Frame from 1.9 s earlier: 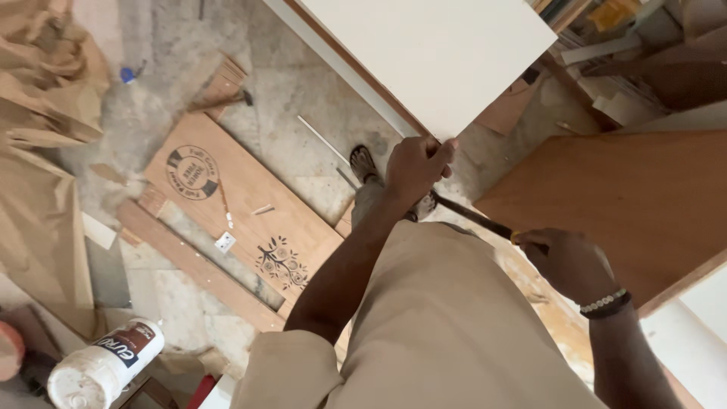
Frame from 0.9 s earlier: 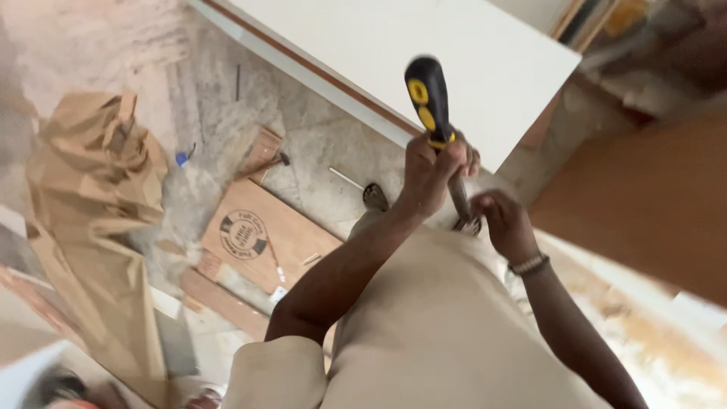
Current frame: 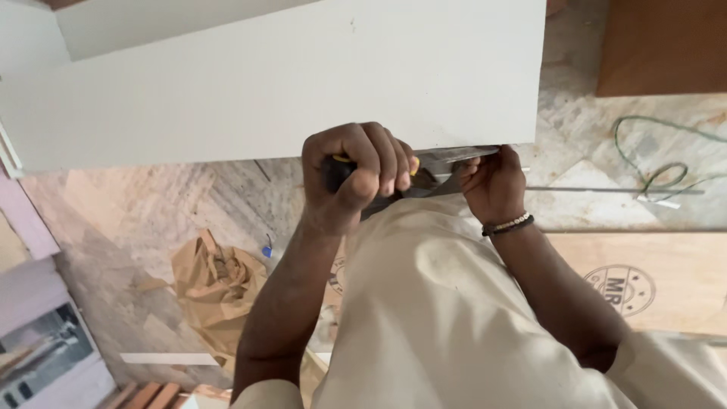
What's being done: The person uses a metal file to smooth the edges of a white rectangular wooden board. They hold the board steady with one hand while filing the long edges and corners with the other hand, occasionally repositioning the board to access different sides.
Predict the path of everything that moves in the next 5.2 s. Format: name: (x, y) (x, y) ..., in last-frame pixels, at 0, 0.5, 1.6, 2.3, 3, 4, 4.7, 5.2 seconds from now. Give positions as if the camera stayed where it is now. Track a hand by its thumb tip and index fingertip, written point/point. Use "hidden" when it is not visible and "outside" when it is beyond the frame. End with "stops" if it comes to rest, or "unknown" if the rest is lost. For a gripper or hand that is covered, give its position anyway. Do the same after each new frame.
metal file with black and yellow handle: (423, 162) (443, 146) (483, 143) (487, 147) (491, 141) (489, 145) (483, 126) (469, 130)
left hand: (356, 184)/(372, 179) (414, 124)/(408, 147) (470, 155)/(452, 137) (474, 166)/(458, 142) (472, 166)/(460, 141) (481, 164)/(478, 142) (467, 152)/(466, 130) (451, 148)/(450, 126)
right hand: (503, 136)/(483, 136) (505, 140)/(490, 138) (533, 141)/(514, 126) (533, 153)/(522, 136) (536, 144)/(520, 119) (539, 137)/(520, 117) (532, 122)/(509, 106) (533, 119)/(510, 102)

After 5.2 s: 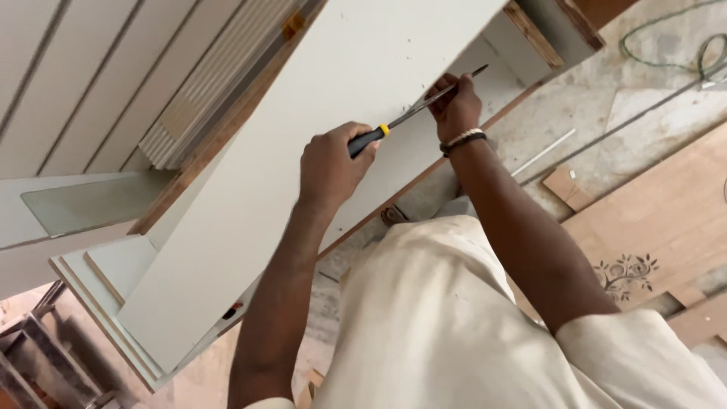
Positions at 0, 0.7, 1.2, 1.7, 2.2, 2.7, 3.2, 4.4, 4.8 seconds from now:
metal file with black and yellow handle: (409, 114) (406, 110) (387, 103) (391, 95) (411, 132) (673, 89) (594, 45) (567, 114) (599, 120)
long white rectangular board: (301, 136) (301, 136) (301, 136) (301, 136) (301, 136) (320, 123) (374, 87) (354, 94) (364, 94)
left hand: (378, 138)/(369, 124) (378, 140)/(368, 124) (352, 135)/(341, 121) (354, 137)/(342, 119) (373, 160)/(367, 147) (321, 22)/(292, 25) (346, 37)/(323, 61) (438, 99)/(423, 56) (510, 54)/(507, 48)
right hand: (471, 67)/(443, 69) (466, 69)/(442, 75) (451, 59)/(422, 62) (460, 50)/(427, 50) (464, 97)/(434, 104) (636, 110)/(636, 96) (550, 56)/(544, 64) (549, 110)/(527, 130) (581, 119)/(561, 138)

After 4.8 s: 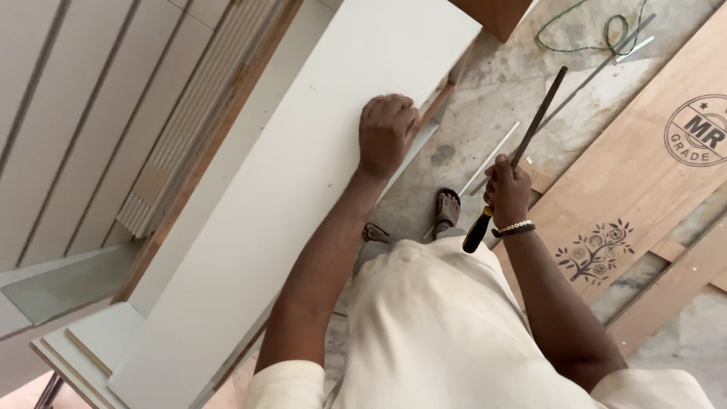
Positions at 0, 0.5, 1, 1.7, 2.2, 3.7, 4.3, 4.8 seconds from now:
metal file with black and yellow handle: (519, 153) (524, 152) (522, 150) (522, 132) (518, 141) (444, 173) (393, 246) (368, 263)
long white rectangular board: (298, 182) (310, 198) (305, 205) (296, 223) (263, 263) (254, 283) (334, 404) (334, 404)
left hand: (418, 119)/(413, 116) (423, 124)/(412, 115) (418, 121)/(404, 109) (381, 176)/(337, 142) (381, 193)/(339, 156) (339, 214)/(310, 192) (325, 307)/(315, 293) (345, 286)/(353, 281)
right hand: (503, 155)/(491, 175) (509, 153)/(500, 173) (505, 151)/(497, 170) (507, 135)/(498, 136) (518, 164)/(498, 175) (453, 193)/(459, 197) (420, 247)/(398, 236) (381, 304)/(352, 295)

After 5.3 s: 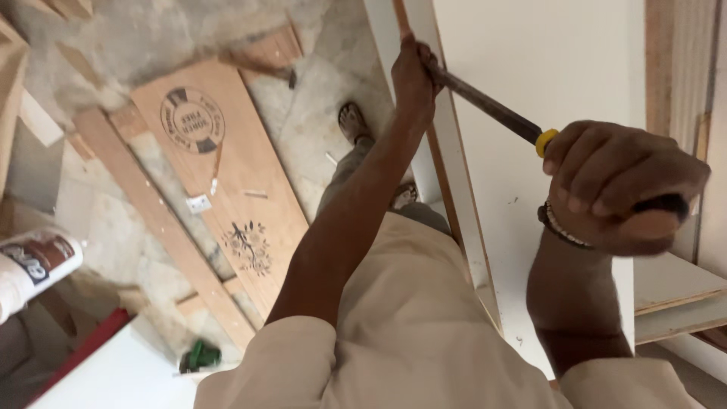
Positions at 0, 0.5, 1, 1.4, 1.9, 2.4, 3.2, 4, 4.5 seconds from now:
metal file with black and yellow handle: (523, 127) (486, 160) (476, 165) (459, 131) (454, 127) (447, 136) (492, 141) (456, 141) (456, 141)
left hand: (406, 34)/(425, 55) (392, 86)/(405, 105) (392, 93)/(402, 112) (381, 70)/(389, 83) (371, 57)/(386, 75) (372, 70)/(385, 84) (367, 49)/(381, 69) (368, 61)/(382, 75) (366, 83)/(379, 97)
right hand: (660, 232)/(606, 213) (568, 229)/(552, 223) (531, 224)/(521, 220) (517, 183)/(508, 188) (521, 168)/(508, 172) (508, 178)/(501, 183) (546, 195)/(538, 200) (506, 173)/(502, 180) (511, 174)/(508, 184)

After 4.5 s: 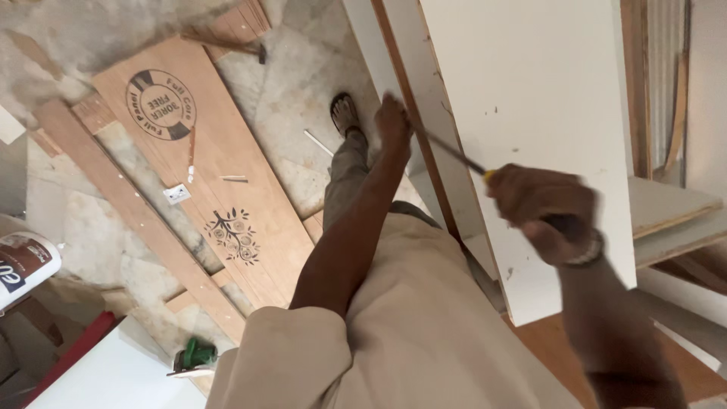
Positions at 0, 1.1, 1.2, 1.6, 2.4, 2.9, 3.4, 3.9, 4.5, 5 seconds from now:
metal file with black and yellow handle: (475, 167) (534, 148) (508, 149) (528, 166) (515, 157) (562, 162) outside outside (642, 198) (540, 148)
left hand: (388, 85)/(399, 102) (404, 50)/(415, 72) (399, 55)/(410, 71) (399, 67)/(417, 87) (407, 79)/(421, 92) (422, 45)/(436, 65) (533, 126)/(522, 129) (512, 132)/(507, 124) (450, 95)/(466, 108) (443, 116)/(452, 138)
right hand: (533, 227)/(527, 232) (622, 244)/(608, 237) (569, 221)/(560, 223) (543, 249)/(557, 238) (583, 216)/(573, 226) (667, 254)/(646, 257) (699, 246)/(671, 251) outside/(716, 265) outside/(716, 258) (693, 142)/(668, 140)

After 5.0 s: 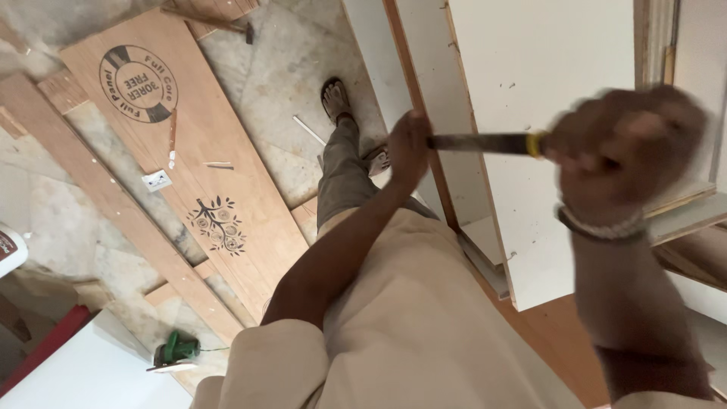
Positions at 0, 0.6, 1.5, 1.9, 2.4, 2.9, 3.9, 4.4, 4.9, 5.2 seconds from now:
metal file with black and yellow handle: (511, 144) (543, 166) (542, 172) (538, 174) (707, 316) outside outside outside (680, 213) (684, 168)
left hand: (419, 114)/(430, 135) (433, 124)/(445, 146) (436, 127)/(442, 138) (422, 116)/(421, 120) (513, 103)/(475, 127) (532, 118)/(502, 124) (598, 174)/(662, 150) (607, 139)/(592, 108) (558, 115)/(558, 103) (590, 145)/(595, 130)
right hand: (647, 139)/(625, 137) (659, 158)/(623, 151) (655, 177)/(623, 169) (675, 198)/(649, 193) outside outside outside outside outside outside

